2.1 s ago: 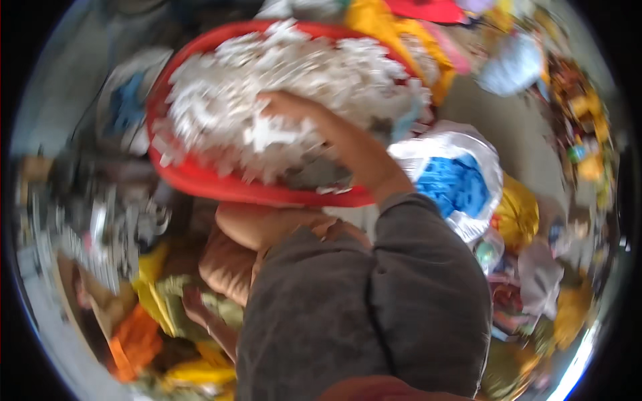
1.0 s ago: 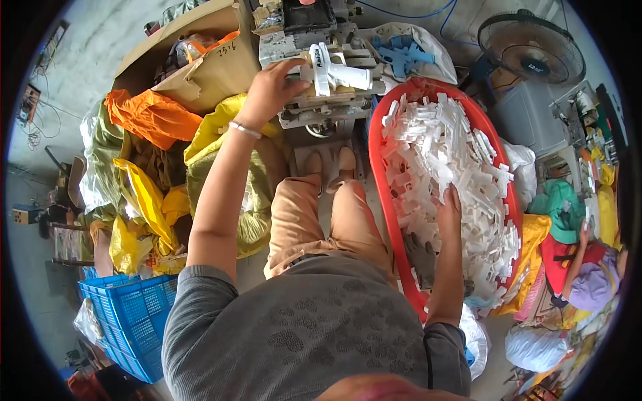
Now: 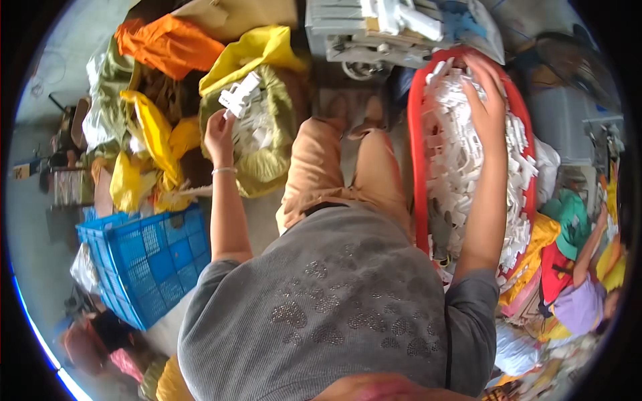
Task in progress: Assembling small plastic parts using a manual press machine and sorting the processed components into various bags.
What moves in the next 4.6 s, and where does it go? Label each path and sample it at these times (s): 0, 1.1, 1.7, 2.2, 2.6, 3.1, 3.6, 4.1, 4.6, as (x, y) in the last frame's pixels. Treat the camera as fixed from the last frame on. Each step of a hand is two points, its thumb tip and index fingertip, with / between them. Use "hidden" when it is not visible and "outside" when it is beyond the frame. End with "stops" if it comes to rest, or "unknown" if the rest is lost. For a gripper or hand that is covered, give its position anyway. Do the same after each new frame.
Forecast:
white plastic toy gun shell: (401, 14) (401, 14) (401, 14) (401, 14) (401, 14) (391, 7) (241, 64) (236, 91) hidden
white plastic toy gun shell: hidden hidden hidden (455, 181) (471, 171) (499, 84) (395, 10) (392, 15) (392, 15)
left hand: (229, 117)/(225, 112) (262, 141)/(261, 138) (265, 147)/(265, 146) (277, 128)/(278, 122) (309, 64)/(310, 56) (359, 17)/outside (228, 92)/(222, 85) (227, 117)/(220, 110) (234, 137)/(232, 131)
right hand: (466, 80)/(469, 59) (455, 178)/(462, 171) (369, 115)/(376, 101) (444, 195)/(461, 184) (467, 186)/(475, 177) (494, 112)/(496, 96) (415, 35)/(410, 9) (446, 38)/(450, 22) (484, 184)/(487, 180)

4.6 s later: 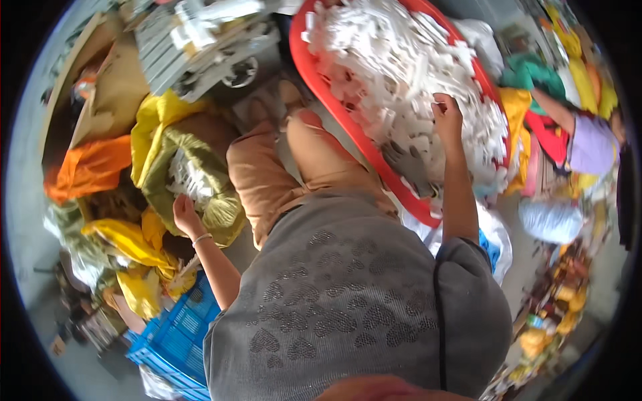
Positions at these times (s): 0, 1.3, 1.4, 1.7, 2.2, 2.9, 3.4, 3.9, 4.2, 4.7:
white plastic toy gun shell: (208, 19) (208, 16) (207, 14) (143, 85) (157, 161) hidden hidden hidden hidden hidden
white plastic toy gun shell: hidden (401, 96) (401, 85) outside (219, 17) (219, 17) (219, 17) (213, 14) (149, 59) (159, 163)
white plastic toy gun shell: hidden hidden hidden hidden hidden hidden (402, 118) (390, 45) outside (218, 18)
left hand: (186, 198)/(182, 193) (200, 38)/(188, 24) (198, 37)/(186, 22) (151, 115)/(136, 108) (162, 185)/(154, 180) (194, 181)/(195, 175) (173, 159)/(172, 155) (199, 39)/(189, 23) (152, 94)/(136, 87) (166, 185)/(159, 183)
right hand: (432, 103)/(433, 97) (414, 113)/(405, 105) (413, 104)/(406, 96) (306, 8)/outside outside (375, 128)/(393, 124) (409, 119)/(402, 118) (404, 73)/(395, 58) (293, 6)/outside (270, 11)/outside

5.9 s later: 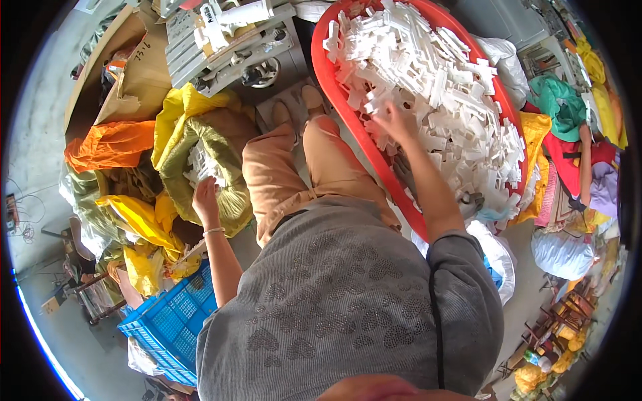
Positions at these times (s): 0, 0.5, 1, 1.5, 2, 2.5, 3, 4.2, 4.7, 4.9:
white plastic toy gun shell: (227, 22) (227, 22) (208, 18) (170, 153) hidden hidden hidden hidden hidden hidden
white plastic toy gun shell: (379, 101) (399, 111) (353, 6) (253, 20) (230, 23) (230, 23) (230, 23) (177, 100) (183, 159) hidden
white plastic toy gun shell: hidden hidden hidden hidden hidden (403, 119) (400, 128) (230, 21) stops
left hand: (210, 181)/(211, 178) (179, 105)/(177, 100) (201, 46)/(188, 34) (175, 175)/(168, 170) (200, 181)/(200, 177) (208, 181)/(209, 176) (213, 165)/(214, 159) (165, 132)/(160, 128) (179, 179)/(174, 174) (188, 180)/(184, 176)
right hand: (377, 118)/(387, 103) (402, 117)/(405, 103) (363, 28)/(361, 8) (271, 25)/(250, 10) (409, 138)/(406, 127) (406, 118)/(404, 112) (404, 147)/(416, 121) (266, 16)/(255, 9) (370, 58)/(366, 52) (400, 124)/(400, 118)

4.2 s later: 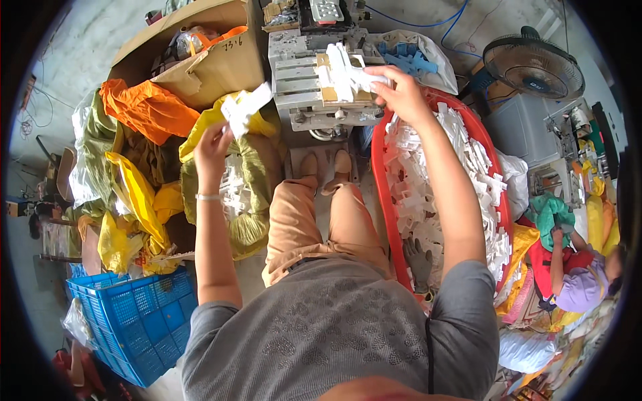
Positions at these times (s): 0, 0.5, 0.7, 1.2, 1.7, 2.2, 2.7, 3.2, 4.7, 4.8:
white plastic toy gun shell: (245, 107) (216, 162) hidden hidden hidden hidden hidden hidden hidden hidden
white plastic toy gun shell: (348, 74) (347, 75) (347, 75) (347, 75) (347, 75) (347, 75) (345, 62) (216, 139) hidden hidden
white plastic toy gun shell: hidden hidden hidden hidden hidden (415, 194) (445, 124) (344, 75) stops
left hand: (230, 132)/(226, 124) (209, 179)/(204, 173) (213, 185)/(210, 179) (238, 193)/(239, 187) (254, 183)/(256, 178) (265, 133)/(265, 126) (321, 73)/(321, 59) (207, 163)/(203, 156) (256, 148)/(257, 142) (257, 139)/(258, 134)
right hand: (373, 86)/(367, 74) (423, 151)/(420, 145) (418, 210)/(419, 205) (408, 205)/(407, 192) (402, 207)/(412, 200) (411, 206)/(419, 196) (445, 153)/(451, 134) (371, 91)/(357, 71) (420, 232)/(425, 222) (422, 230)/(426, 220)

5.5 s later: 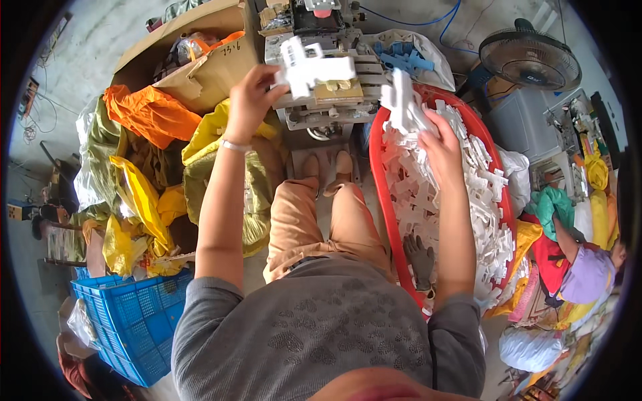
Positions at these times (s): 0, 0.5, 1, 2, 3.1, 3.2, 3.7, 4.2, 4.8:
white plastic toy gun shell: (311, 68) (219, 156) hidden hidden hidden hidden hidden hidden hidden
white plastic toy gun shell: (405, 103) (340, 77) (342, 80) (342, 80) (240, 112) (221, 138) hidden hidden hidden
white plastic toy gun shell: hidden hidden hidden (413, 218) (346, 73) (336, 75) stops
left hand: (283, 90)/(275, 74) (210, 180)/(202, 174) (220, 200)/(218, 196) (259, 151)/(259, 145) (227, 138)/(219, 126) (212, 161)/(204, 152) (213, 191)/(207, 183) (242, 192)/(243, 187) (373, 200)/(372, 190)
right hand: (423, 132)/(423, 113) (367, 89)/(367, 71) (411, 220)/(414, 214) (422, 225)/(419, 224) (377, 92)/(369, 71) (370, 89)/(358, 68) (416, 154)/(418, 148) (394, 209)/(394, 200) (403, 196)/(409, 177)

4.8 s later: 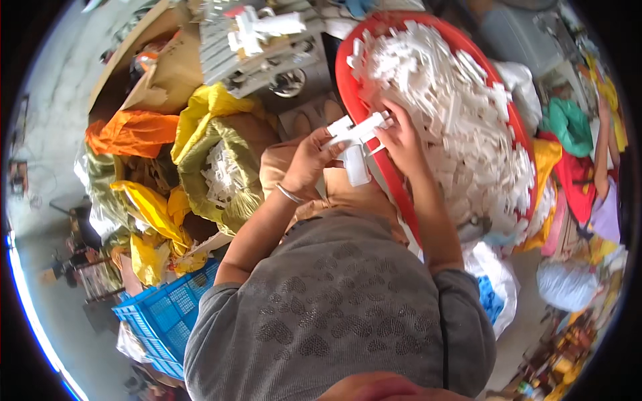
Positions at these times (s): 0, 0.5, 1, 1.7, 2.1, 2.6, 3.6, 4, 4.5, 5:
white plastic toy gun shell: (356, 140) (378, 97) (381, 28) (263, 30) (263, 30) (263, 30) (263, 30) (260, 28) (191, 121) hidden
white plastic toy gun shell: hidden hidden hidden hidden hidden (450, 134) (423, 129) (428, 80) (271, 24) (257, 29)
left hand: (345, 143)/(345, 132) (282, 97)/(282, 88) (244, 42)/(238, 28) (198, 175)/(194, 168) (218, 173)/(219, 166) (237, 178)/(240, 174) (214, 104)/(214, 98) (246, 46)/(241, 33) (191, 147)/(184, 142) (212, 180)/(209, 175)
right hand: (379, 130)/(382, 108) (392, 126)/(384, 112) (407, 62)/(403, 42) (323, 49)/(315, 31) (464, 140)/(467, 129) (455, 145)/(465, 137) (433, 149)/(429, 136) (446, 98)/(445, 82) (292, 24)/(287, 17) (364, 95)/(364, 92)

